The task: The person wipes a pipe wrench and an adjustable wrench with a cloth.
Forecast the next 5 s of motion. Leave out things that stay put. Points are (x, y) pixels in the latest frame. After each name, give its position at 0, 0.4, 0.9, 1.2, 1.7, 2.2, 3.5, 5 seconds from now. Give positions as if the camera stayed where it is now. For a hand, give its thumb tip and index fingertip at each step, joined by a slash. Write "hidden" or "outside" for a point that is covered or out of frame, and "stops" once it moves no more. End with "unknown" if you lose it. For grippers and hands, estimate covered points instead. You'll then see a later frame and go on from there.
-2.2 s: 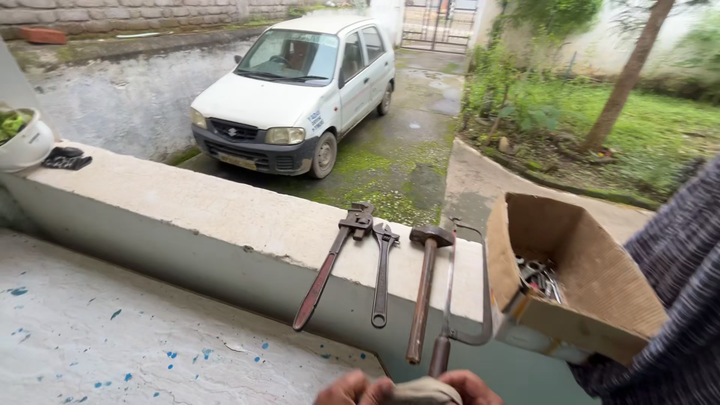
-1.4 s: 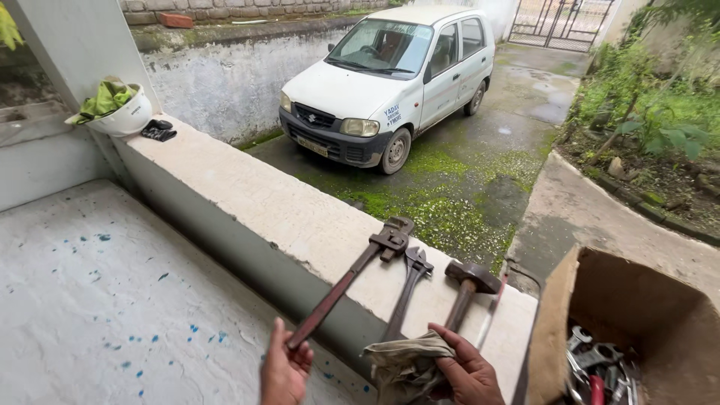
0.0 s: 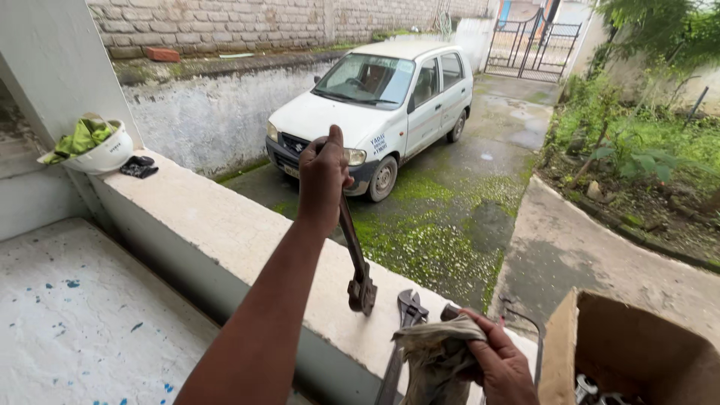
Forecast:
red-handled pipe wrench: (351, 239) (365, 246) (359, 246) (348, 217) (353, 234) (365, 245) (349, 245) (348, 243)
dirty beige cloth: (436, 358) (422, 310) (556, 96) (353, 253) (358, 289) (656, 143) (366, 288) (432, 185)
left hand: (332, 124)/(339, 153) (359, 114)/(360, 158) (356, 114)/(382, 139) (349, 109)/(372, 133) (349, 114)/(368, 139) (354, 111)/(371, 121) (345, 120)/(362, 142) (342, 119)/(351, 153)
right hand: (472, 332)/(464, 313) (449, 283)/(440, 263) (412, 181)/(411, 173) (373, 267)/(368, 266) (375, 300)/(378, 305) (416, 207)/(419, 204) (383, 278)/(389, 275) (466, 196)/(465, 170)

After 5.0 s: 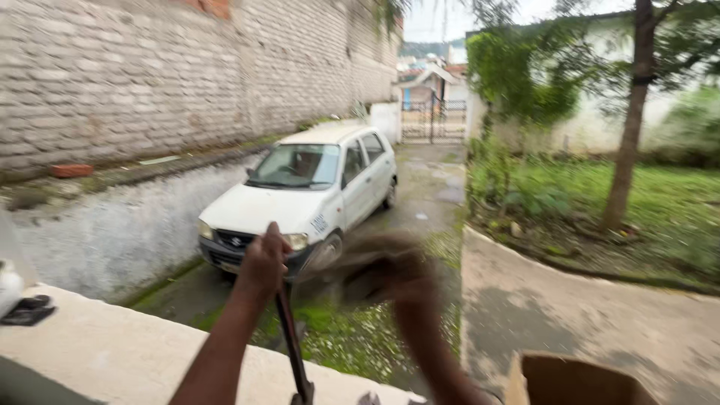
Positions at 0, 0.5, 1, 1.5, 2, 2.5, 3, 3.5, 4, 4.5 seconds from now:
red-handled pipe wrench: (292, 343) (302, 341) (298, 356) (273, 350) (270, 358) (234, 390) outside outside hidden hidden
dirty beige cloth: (360, 273) (342, 304) (345, 342) (348, 258) (432, 191) (278, 341) outside outside outside hidden
left hand: (271, 221)/(284, 250) (282, 224)/(282, 248) (282, 232)/(290, 243) (256, 221)/(249, 238) (249, 217)/(258, 240) (215, 231)/(215, 262) outside outside unknown
right hand: (392, 279)/(388, 254) (364, 297)/(357, 284) (359, 334)/(357, 325) (344, 289)/(333, 283) (386, 242)/(379, 234) (289, 329)/(286, 314) outside outside outside outside

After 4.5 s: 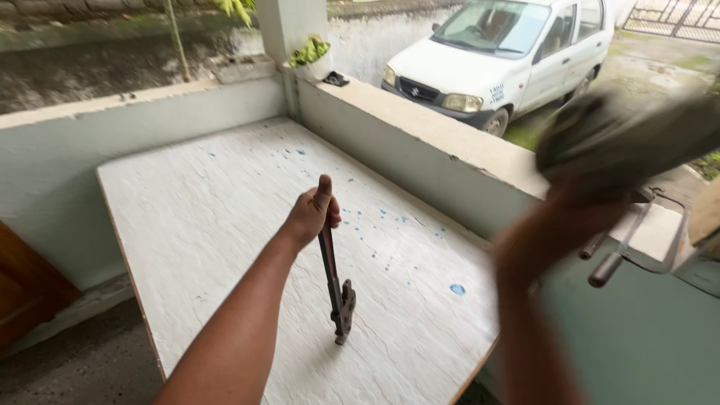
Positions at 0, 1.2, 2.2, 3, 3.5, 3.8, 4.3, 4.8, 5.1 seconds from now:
red-handled pipe wrench: (333, 281) (324, 273) (327, 279) (303, 273) (304, 275) (300, 276) (303, 277) (307, 282) (307, 282)
dirty beige cloth: (619, 135) (443, 169) (479, 147) (335, 357) (327, 358) (447, 223) (381, 292) (370, 294) (468, 253)
left hand: (325, 180)/(333, 210) (326, 171)/(337, 189) (337, 178)/(341, 208) (314, 175)/(327, 203) (316, 180)/(328, 210) (316, 179)/(326, 211) (322, 183)/(328, 215) (339, 197)/(343, 223) (341, 195)/(343, 209)
right hand: (419, 131)/(431, 108) (372, 196)/(372, 186) (488, 177)/(490, 162) (363, 348)/(365, 353) (358, 309)/(362, 315) (451, 261)/(450, 268) (392, 297)/(391, 302) (380, 308)/(388, 306) (413, 291)/(413, 289)

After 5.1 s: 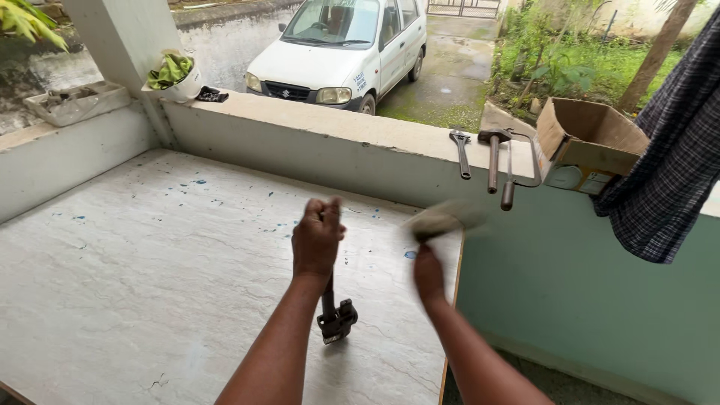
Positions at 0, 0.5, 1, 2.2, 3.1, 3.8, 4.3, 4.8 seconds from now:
red-handled pipe wrench: (328, 298) (326, 288) (316, 286) (338, 288) (331, 294) (341, 293) (343, 294) (338, 273)
dirty beige cloth: (439, 222) (453, 178) (441, 169) (349, 222) (335, 235) (340, 241) (340, 268) (336, 286)
left hand: (337, 202)/(334, 216) (321, 193)/(323, 200) (297, 208)/(308, 212) (342, 208)/(353, 207) (325, 215)/(341, 206) (343, 229)/(341, 230) (334, 214)/(335, 209) (334, 211)/(336, 193)
right hand: (405, 271)/(403, 270) (429, 222)/(430, 221) (445, 203)/(447, 210) (338, 244)/(339, 241) (335, 249)/(333, 250) (329, 246)/(324, 240) (335, 259)/(332, 262) (337, 275)/(330, 276)

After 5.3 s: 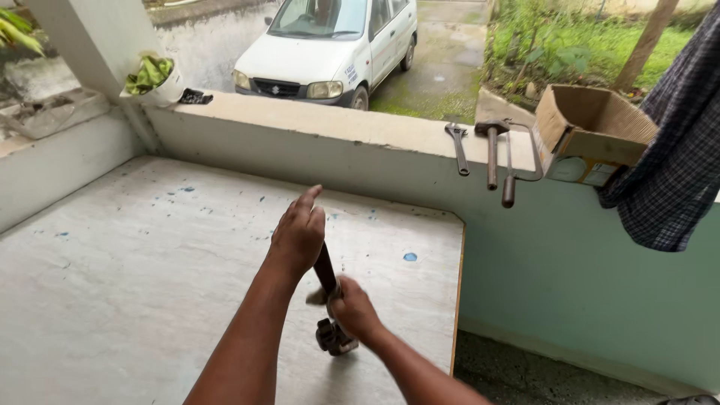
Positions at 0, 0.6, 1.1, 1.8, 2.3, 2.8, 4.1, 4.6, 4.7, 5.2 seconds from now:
red-handled pipe wrench: (327, 279) (334, 306) (335, 295) (328, 306) (325, 305) (325, 297) (335, 310) (337, 297) (333, 290) (323, 279)
dirty beige cloth: (326, 296) (320, 260) (330, 245) (327, 254) (316, 295) (325, 313) (341, 291) (339, 295) stops
left hand: (318, 207)/(317, 187) (315, 202)/(306, 182) (319, 211)/(309, 183) (326, 221)/(315, 173) (331, 219)/(311, 215) (342, 215)/(327, 226) (349, 202)/(319, 218) (340, 200)/(317, 219) (336, 201)/(312, 222) (326, 202)/(299, 216)
right hand: (334, 287)/(325, 287) (319, 257)/(314, 251) (334, 256)/(328, 251) (331, 239)/(328, 248) (326, 280)/(316, 282) (334, 303)/(322, 301) (343, 301)/(338, 298) (346, 301)/(341, 295) (342, 299)/(337, 289) (339, 297)/(331, 291)

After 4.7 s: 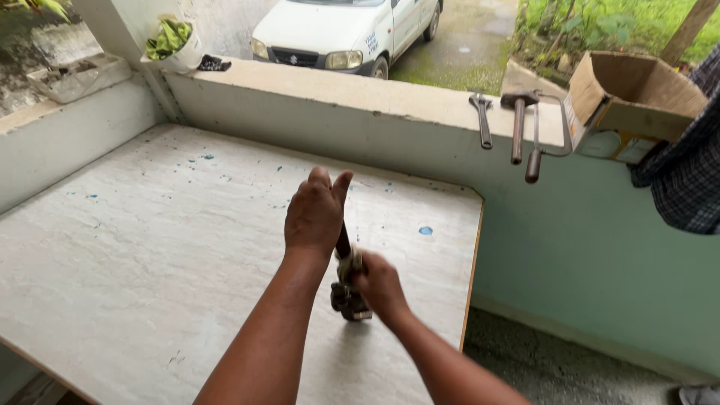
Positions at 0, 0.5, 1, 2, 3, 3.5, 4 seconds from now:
red-handled pipe wrench: (347, 261) (338, 250) (332, 251) (342, 272) (345, 275) (333, 265) (333, 268)
dirty beige cloth: (350, 266) (349, 266) (347, 269) (366, 297) (358, 302) (361, 309) (329, 268)
left hand: (351, 173)/(328, 194) (342, 174)/(315, 187) (323, 174)/(300, 188) (323, 191)/(319, 190) (325, 210)/(315, 205) (319, 211)/(305, 211) (309, 206)/(297, 212)
right hand: (357, 271)/(352, 261) (354, 270)/(346, 263) (349, 273)/(341, 268) (367, 297)/(362, 288) (367, 318)/(360, 315) (365, 314)/(363, 314) (342, 276)/(336, 277)

